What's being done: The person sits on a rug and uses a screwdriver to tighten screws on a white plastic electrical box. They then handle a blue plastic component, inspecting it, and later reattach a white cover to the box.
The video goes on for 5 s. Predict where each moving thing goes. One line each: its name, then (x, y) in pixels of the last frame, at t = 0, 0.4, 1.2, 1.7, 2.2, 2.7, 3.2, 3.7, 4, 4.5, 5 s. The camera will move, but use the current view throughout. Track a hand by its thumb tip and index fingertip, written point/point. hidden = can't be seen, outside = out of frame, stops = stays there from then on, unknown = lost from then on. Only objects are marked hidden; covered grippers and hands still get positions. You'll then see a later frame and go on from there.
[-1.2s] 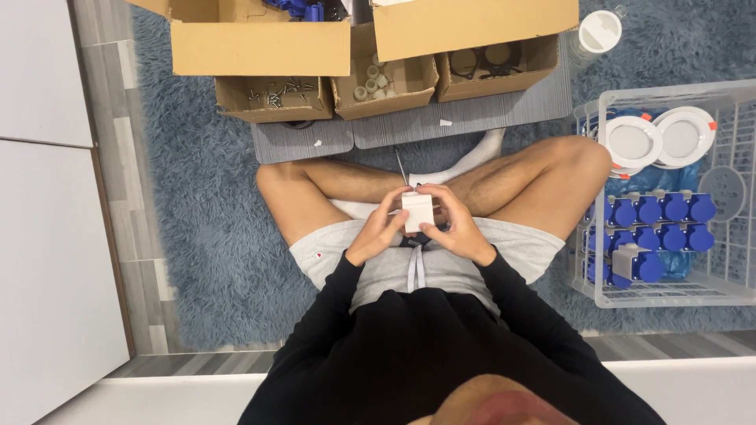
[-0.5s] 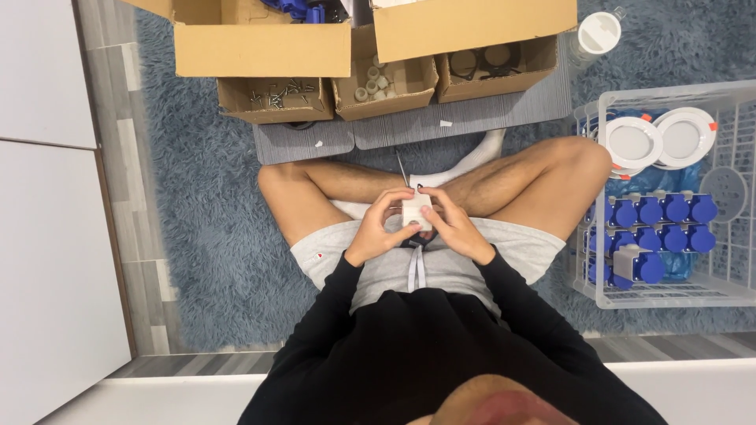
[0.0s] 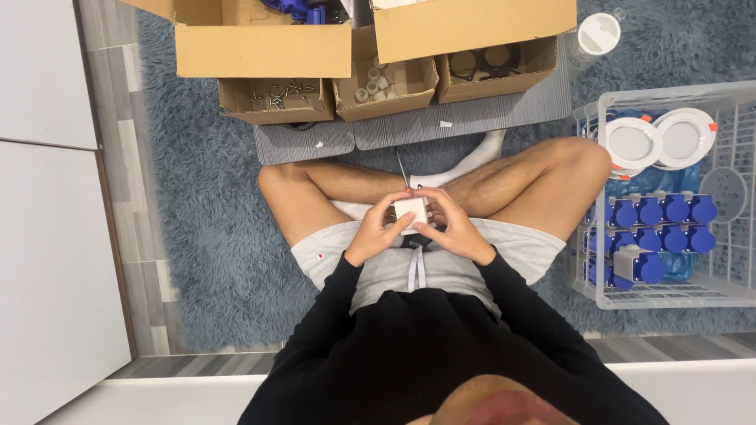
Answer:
left hand: (412, 216)/(411, 194) (413, 220)/(409, 190) (408, 215)/(409, 192) (400, 208)/(409, 193) (416, 229)/(411, 194) (404, 212)/(409, 193) (407, 216)/(408, 192) (413, 223)/(406, 188) (415, 223)/(408, 193) (407, 213)/(409, 192) (423, 235)/(411, 190)
right hand: (413, 226)/(412, 191) (420, 214)/(419, 191) (418, 223)/(418, 189) (418, 223)/(417, 190) (427, 209)/(419, 188) (413, 234)/(412, 196) (418, 222)/(415, 195) (421, 217)/(421, 187) (417, 223)/(418, 186) (415, 225)/(413, 193) (422, 214)/(420, 190)

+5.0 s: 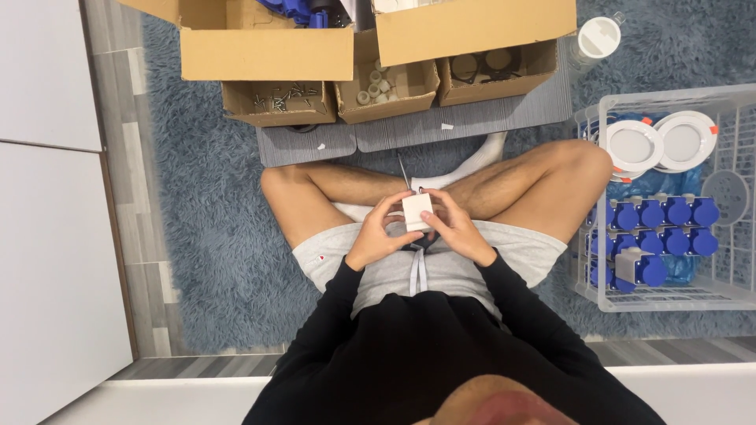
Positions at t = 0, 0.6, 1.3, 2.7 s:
left hand: (423, 237)/(411, 192) (414, 223)/(411, 196) (413, 222)/(405, 191) (405, 210)/(408, 186)

